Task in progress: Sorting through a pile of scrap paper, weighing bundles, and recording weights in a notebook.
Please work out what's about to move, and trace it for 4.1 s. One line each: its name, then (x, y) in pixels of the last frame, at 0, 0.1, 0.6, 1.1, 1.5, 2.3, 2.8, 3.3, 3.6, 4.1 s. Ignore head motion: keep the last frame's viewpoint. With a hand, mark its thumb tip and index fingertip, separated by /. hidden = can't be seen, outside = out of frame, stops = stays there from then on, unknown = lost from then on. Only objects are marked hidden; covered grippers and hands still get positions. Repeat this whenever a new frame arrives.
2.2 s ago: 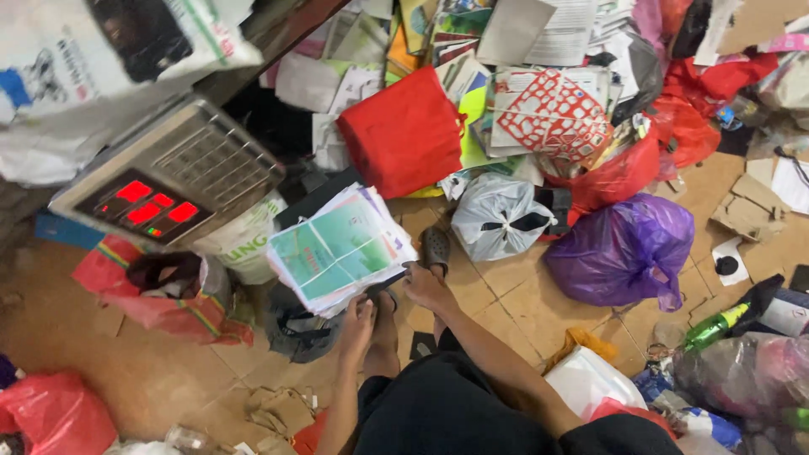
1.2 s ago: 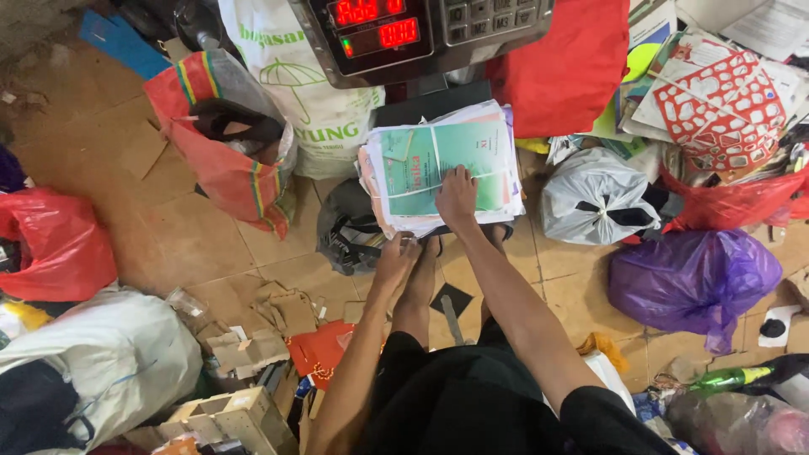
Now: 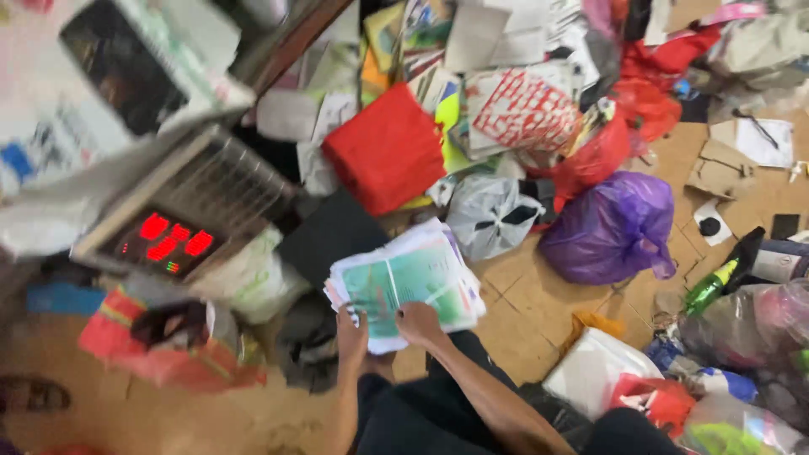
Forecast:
tied paper bundle with green cover: (404, 286) (419, 278) (509, 175) (517, 53) (537, 7) stops
left hand: (365, 309)/(354, 300) (377, 298)/(363, 288) (444, 234)/(437, 225) (441, 218)/(434, 217) (440, 202)/(434, 203) (369, 249)/(380, 250) (413, 227)/(414, 241) (498, 222)/(493, 229) (533, 187)/(531, 194) (581, 149)/(575, 155)
right hand: (398, 309)/(403, 317) (413, 299)/(416, 307) (516, 177)/(513, 186) (497, 130)/(496, 120) (454, 199)/(448, 199) (431, 253)/(427, 247) (453, 241)/(447, 235) (523, 217)/(515, 214) (540, 196)/(531, 193) (554, 209)/(547, 208)

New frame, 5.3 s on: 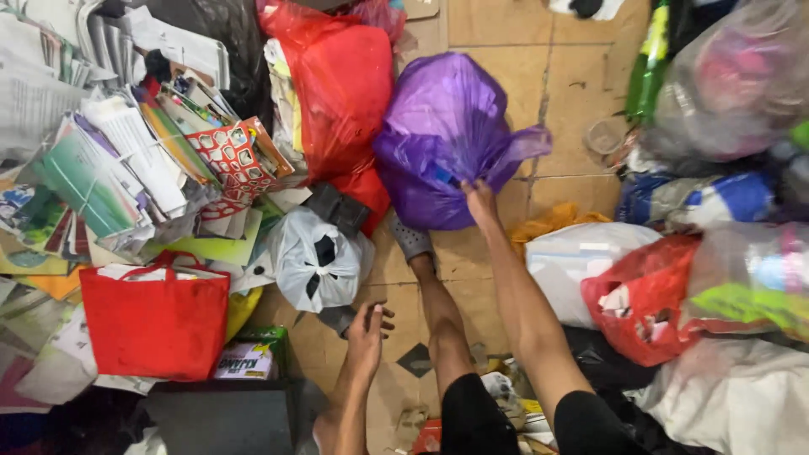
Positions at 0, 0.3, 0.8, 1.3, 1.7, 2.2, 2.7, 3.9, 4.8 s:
purple plastic bag: (450, 139) (454, 145) (444, 145) (444, 141) (455, 160) (514, 227) (512, 350) (285, 402) (294, 379)
left hand: (377, 306)/(385, 300) (375, 314)/(383, 307) (356, 320)/(364, 315) (366, 318)/(373, 312) (366, 321)/(371, 316) (381, 357)/(389, 349) outside/(404, 441) outside outside
right hand: (463, 180)/(464, 184) (456, 200)/(456, 191) (442, 212)/(453, 188) (434, 230)/(453, 197) (459, 194)/(454, 195) (540, 251)/(539, 255) outside outside outside

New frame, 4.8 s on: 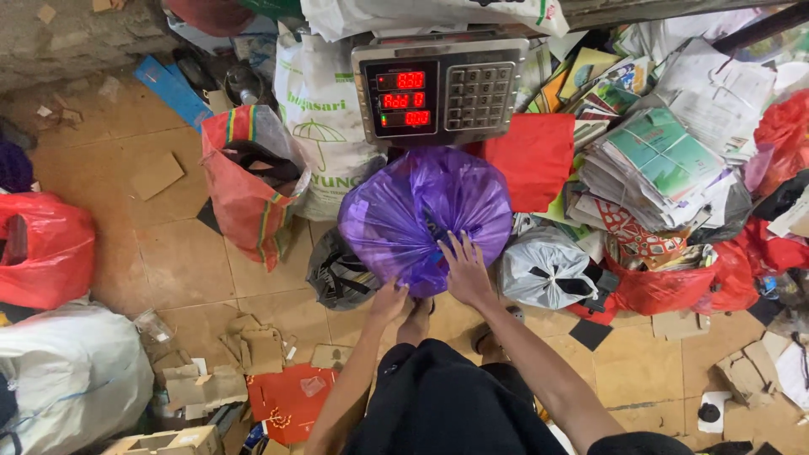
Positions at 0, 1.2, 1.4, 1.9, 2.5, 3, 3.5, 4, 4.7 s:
black hardcover notebook: hidden hidden hidden hidden outside outside outside outside (594, 76)
left hand: (408, 284)/(399, 275) (401, 306)/(396, 299) (404, 298)/(408, 293) (441, 273)/(465, 265) (628, 155)/(663, 146) (719, 74)/(732, 79) (726, 47)/(734, 59) (739, 37)/(728, 51) (705, 29)/(635, 1)
right hand: (450, 272)/(442, 243) (471, 321)/(474, 305) (461, 317)/(456, 305) (457, 318)/(455, 286) (631, 183)/(635, 153) outside outside outside (663, 115)/(670, 101)

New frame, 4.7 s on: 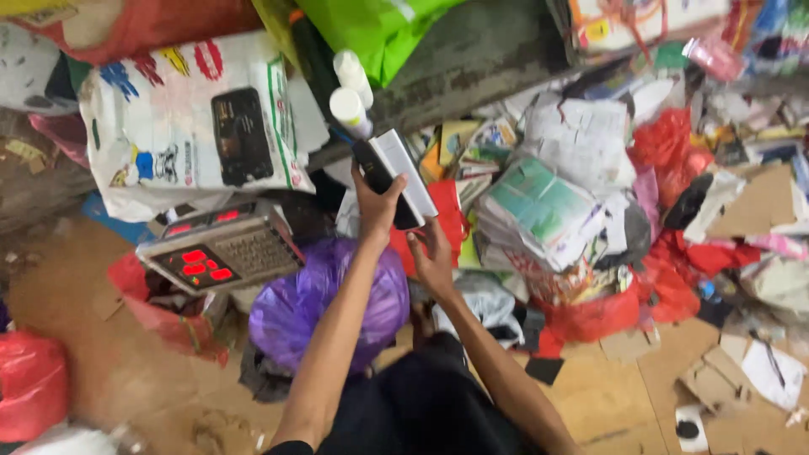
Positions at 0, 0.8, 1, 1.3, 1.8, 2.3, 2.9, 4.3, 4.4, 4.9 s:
black hardcover notebook: (394, 179) (369, 179) (367, 186) (367, 184) (370, 176) (391, 183) (376, 278) (320, 406) (319, 407) (349, 409)
blue pencil: hidden (324, 149) (333, 154) (335, 162) (346, 139) (339, 158) (326, 340) outside outside outside
left hand: (404, 174)/(359, 151) (358, 182)/(333, 153) (351, 193)/(339, 164) (348, 185)/(348, 167) (332, 177)/(344, 171) (344, 184)/(357, 180) (300, 327)/(327, 304) outside outside outside
right hand: (409, 233)/(419, 218) (358, 174)/(354, 155) (354, 179)/(354, 169) (349, 186)/(348, 163) (338, 153)/(341, 140) (349, 188)/(346, 164) (326, 408)/(322, 380) outside outside outside

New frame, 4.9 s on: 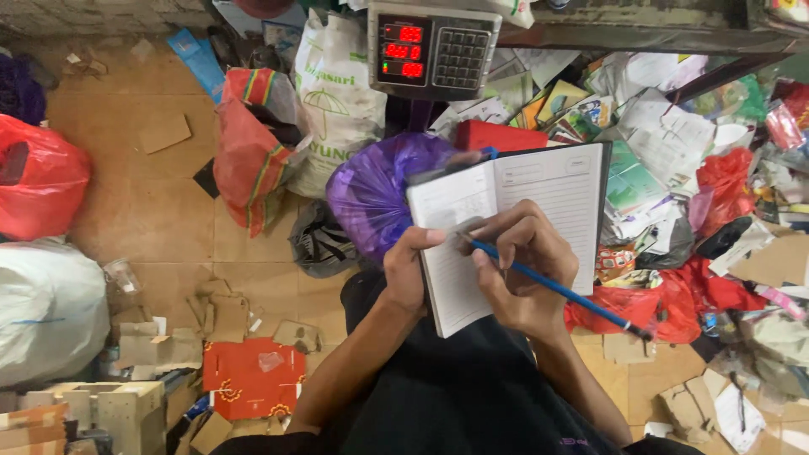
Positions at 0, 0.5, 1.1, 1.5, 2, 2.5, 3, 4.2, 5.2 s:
black hardcover notebook: (503, 235) (543, 226) (497, 240) (464, 248) (451, 251) (430, 242) (437, 243) (422, 240) (427, 242)
blue pencil: (554, 286) (583, 319) (488, 327) (438, 334) (421, 344) (425, 339) (427, 335) (432, 328) (437, 331)
left hand: (431, 234)/(471, 218) (440, 204)/(493, 195) (392, 207)/(451, 203) (349, 213)/(421, 214) (328, 214)/(405, 212) (302, 194)/(402, 173) (309, 201)/(411, 191) (307, 196)/(401, 174) (310, 197)/(402, 179)
right hand: (479, 250)/(503, 261) (484, 260)/(508, 271) (407, 254)/(428, 278) (365, 261)/(385, 286) (347, 271)/(366, 293) (355, 267)/(376, 292) (352, 267)/(371, 289) (358, 261)/(381, 285) (364, 259)/(384, 284)

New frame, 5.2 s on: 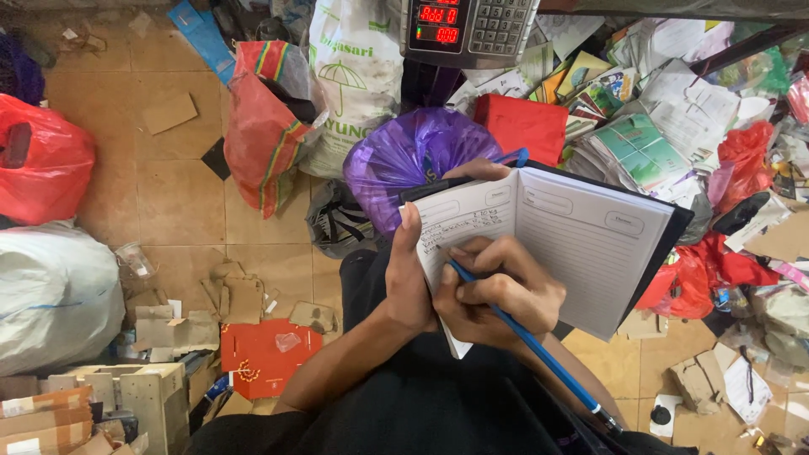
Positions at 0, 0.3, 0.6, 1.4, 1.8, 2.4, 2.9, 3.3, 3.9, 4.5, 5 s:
black hardcover notebook: (526, 250) (524, 251) (523, 251) (525, 244) (525, 251) (540, 247) (568, 253) (609, 300) (608, 310) (547, 273) (528, 274)
blue pencil: (533, 344) (529, 344) (533, 342) (528, 333) (531, 334) (544, 332) (553, 339) (588, 381) (581, 393) (539, 371) (519, 366)
left hand: (398, 203)/(486, 179) (395, 200)/(480, 180) (394, 201)/(486, 175) (399, 189)/(490, 167) (402, 194)/(488, 182) (419, 181)/(505, 161) (453, 176)/(538, 165) (523, 195)/(598, 212) (533, 208)/(603, 221) (420, 192)/(519, 180) (395, 195)/(497, 181)
right hand: (442, 265)/(469, 293) (441, 268)/(467, 294) (445, 265)/(474, 295) (445, 255)/(471, 283) (450, 255)/(476, 285) (469, 249)/(491, 278) (490, 253)/(511, 281) (541, 281)/(557, 313) (539, 294)/(555, 329) (470, 271)/(491, 305) (451, 271)/(473, 304)

